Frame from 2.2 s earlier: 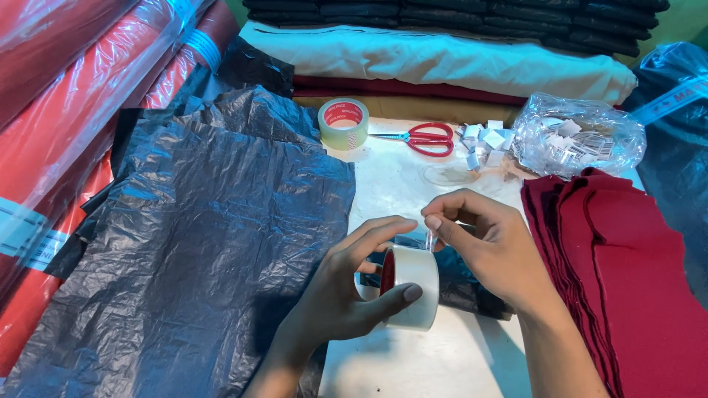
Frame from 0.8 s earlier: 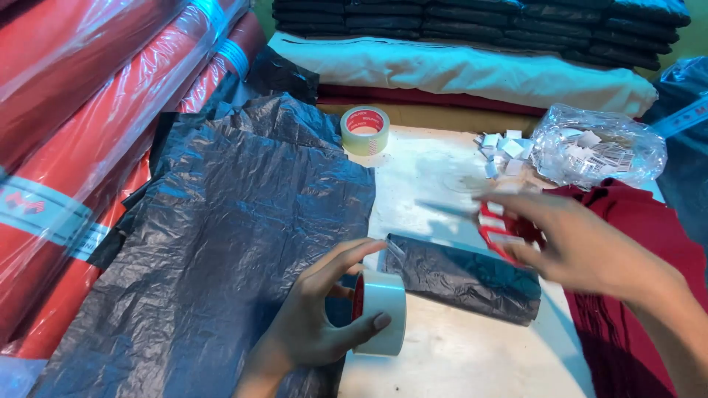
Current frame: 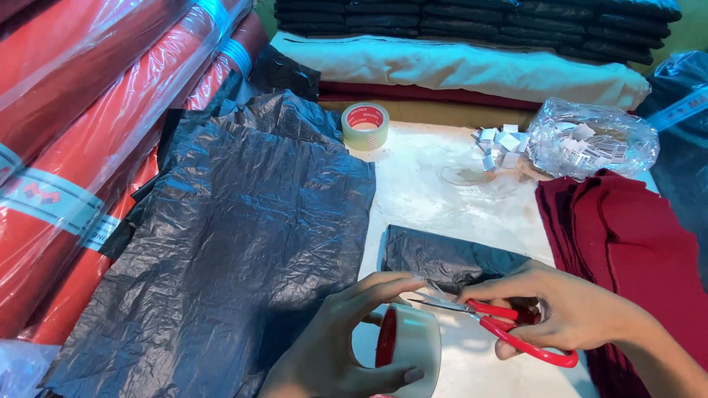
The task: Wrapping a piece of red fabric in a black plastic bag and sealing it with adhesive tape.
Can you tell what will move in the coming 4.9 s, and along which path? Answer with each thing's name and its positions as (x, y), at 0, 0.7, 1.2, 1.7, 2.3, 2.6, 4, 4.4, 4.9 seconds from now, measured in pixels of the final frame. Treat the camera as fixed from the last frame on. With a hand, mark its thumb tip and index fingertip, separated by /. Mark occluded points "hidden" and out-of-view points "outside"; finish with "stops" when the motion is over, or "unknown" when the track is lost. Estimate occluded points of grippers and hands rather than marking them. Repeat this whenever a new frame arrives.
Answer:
clear tape roll with red core: (407, 349) (364, 336) (280, 264) (270, 258) stops
red-handled scissors: (496, 322) (485, 299) (462, 191) (479, 199) stops
left hand: (420, 367)/(425, 281) (381, 357)/(377, 262) (293, 278)/(288, 236) (359, 264)/(359, 233) (441, 297)/(457, 282) (437, 293)/(452, 285) (437, 294)/(437, 287) (437, 288)/(440, 280) (445, 292)/(442, 276)
right hand: (490, 351)/(455, 298) (497, 313)/(455, 281) (478, 203)/(469, 176) (488, 240)/(473, 218) (473, 297)/(465, 283) (475, 275)/(477, 258) (458, 295)/(468, 290) (454, 287)/(466, 287) (449, 282)/(464, 281)

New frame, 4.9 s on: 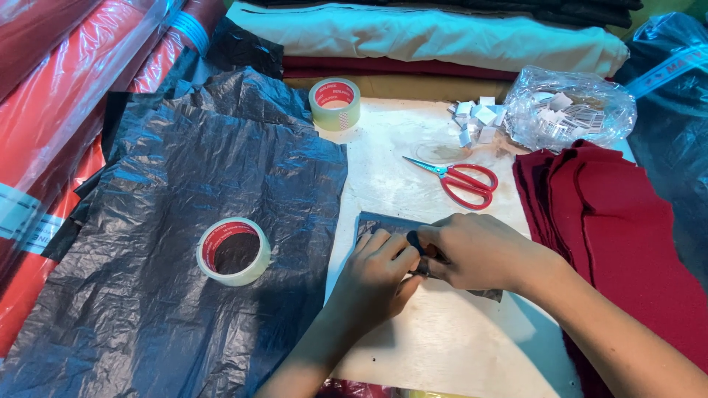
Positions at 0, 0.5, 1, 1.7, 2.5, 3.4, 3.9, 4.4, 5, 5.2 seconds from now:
black plastic-wrapped package: (425, 253) (430, 253) (430, 253) (430, 250) (434, 267) (434, 268) (424, 264) (437, 274) (419, 285) (419, 285)
left hand: (420, 276)/(416, 259) (423, 267)/(414, 260) (415, 279)/(420, 252) (403, 273)/(418, 239) (377, 249)/(377, 232) (406, 296)/(390, 243) (383, 310)/(379, 295) (386, 269)/(364, 248) (413, 233)/(383, 218) (410, 234)/(387, 220)
right hand: (423, 265)/(439, 263) (427, 259)/(440, 257) (436, 245)/(442, 241) (450, 281)/(458, 264) (486, 270)/(484, 233) (469, 315)/(495, 258) (419, 251)/(416, 216) (424, 243)/(425, 239) (429, 226)/(433, 224) (426, 229)/(429, 219)

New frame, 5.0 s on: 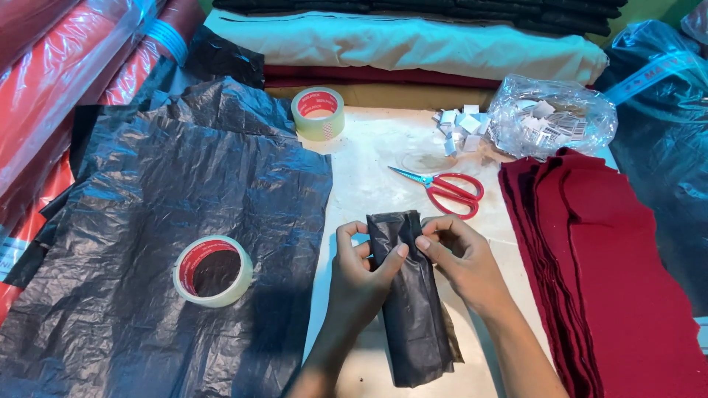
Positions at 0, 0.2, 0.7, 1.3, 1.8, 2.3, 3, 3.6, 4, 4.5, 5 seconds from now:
black plastic-wrapped package: (412, 298) (411, 299) (413, 305) (415, 304) (415, 306) (415, 310) (417, 312) (415, 314) (415, 316) (408, 319) (415, 305)
left hand: (403, 247)/(373, 231) (401, 250)/(377, 233) (402, 255)/(387, 232) (382, 236)/(367, 230) (384, 237)/(369, 214) (386, 236)/(386, 229) (388, 241)/(394, 240) (390, 259)/(393, 252) (389, 270)/(394, 252) (386, 276)/(392, 255) (399, 265)/(401, 251)
right hand: (420, 239)/(423, 236) (417, 243)/(420, 232) (415, 242)/(413, 238) (418, 241)/(421, 233) (413, 240)/(423, 214) (413, 241)/(420, 230) (417, 244)/(412, 231) (419, 261)/(411, 248) (422, 265)/(416, 251) (384, 251)/(379, 242) (238, 292)/(234, 292)

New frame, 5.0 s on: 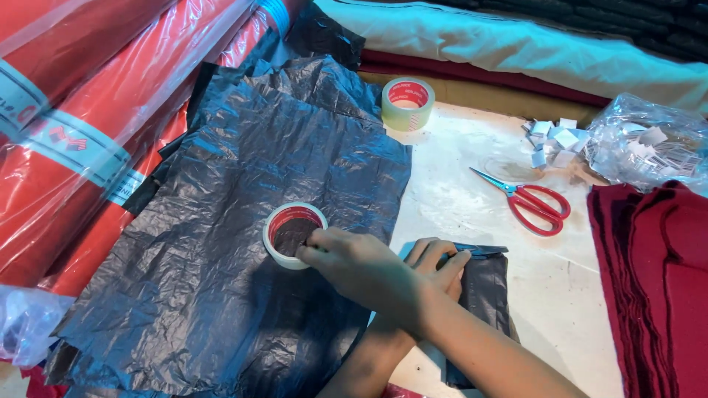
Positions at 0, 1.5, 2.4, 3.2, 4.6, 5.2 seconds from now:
clear tape roll with red core: (295, 234) (476, 213) (482, 219) (472, 215) (480, 218) (525, 190)
left hand: (466, 267)/(470, 253) (466, 220)/(461, 184) (471, 242)/(468, 208) (475, 228)/(454, 210) (452, 208)/(478, 193) (463, 240)/(466, 210)
right hand: (314, 258)/(310, 257) (480, 246)/(482, 236) (497, 231)/(498, 216) (482, 243)/(483, 238) (523, 222)/(526, 197) (534, 221)/(531, 215)

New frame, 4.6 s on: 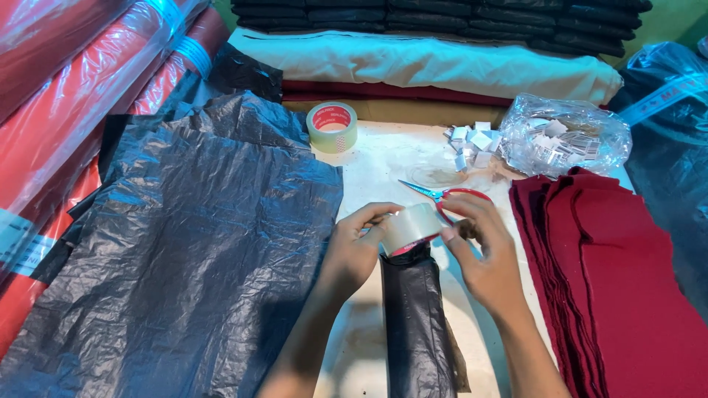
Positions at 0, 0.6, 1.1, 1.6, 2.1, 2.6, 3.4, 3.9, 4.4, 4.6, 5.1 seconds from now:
clear tape roll with red core: (409, 229) (447, 196) (415, 222) (415, 225) (403, 220) (401, 214) (371, 211) (363, 227) (355, 250) (348, 255) (348, 289)
left hand: (383, 223)/(405, 205) (395, 253)/(396, 223) (389, 245)/(394, 238) (409, 237)/(407, 232) (415, 235)/(412, 234) (412, 236)/(414, 232) (389, 230)/(387, 221) (375, 247)/(371, 222) (365, 274)/(345, 232) (356, 275)/(336, 238) (354, 290)/(338, 266)
right hand: (445, 228)/(444, 204) (458, 224)/(457, 218) (421, 248)/(427, 245) (431, 230)/(434, 206) (425, 228)/(418, 220) (423, 224)/(425, 225) (403, 226)/(402, 205) (403, 237)/(400, 228) (381, 239)/(376, 232) (376, 246)/(368, 235) (360, 245)/(344, 232)

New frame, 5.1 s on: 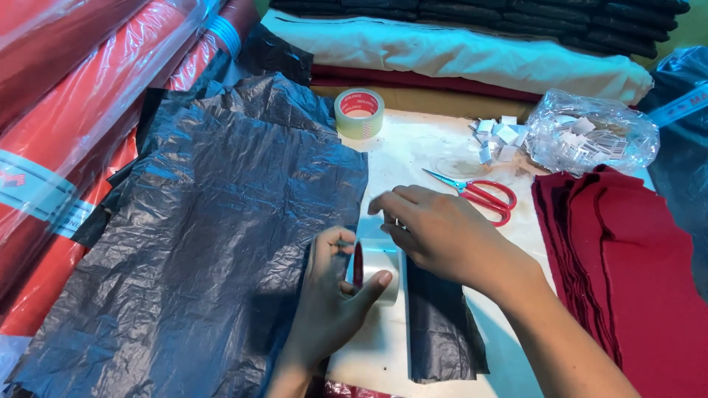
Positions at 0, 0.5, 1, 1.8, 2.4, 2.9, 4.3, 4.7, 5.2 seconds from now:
clear tape roll with red core: (376, 271) (374, 281) (373, 278) (373, 281) (374, 282) (372, 286) (404, 204) (403, 183) (403, 183)
red-handled scissors: (473, 193) (473, 193) (473, 193) (485, 204) (469, 256) (444, 254) (485, 214) stops
left hand: (384, 271)/(366, 249) (388, 294)/(375, 255) (387, 290)/(373, 236) (384, 287)/(376, 240) (382, 291)/(378, 240) (381, 294)/(377, 243) (408, 216)/(416, 188) (428, 215)/(431, 195) (417, 239)/(416, 227)
right hand: (390, 229)/(375, 216) (390, 238)/(373, 217) (397, 225)/(381, 214) (488, 219)/(493, 200) (463, 294)/(443, 234) (445, 284)/(413, 239) (467, 243)/(469, 250) (461, 245)/(450, 241) (455, 244)/(450, 239)

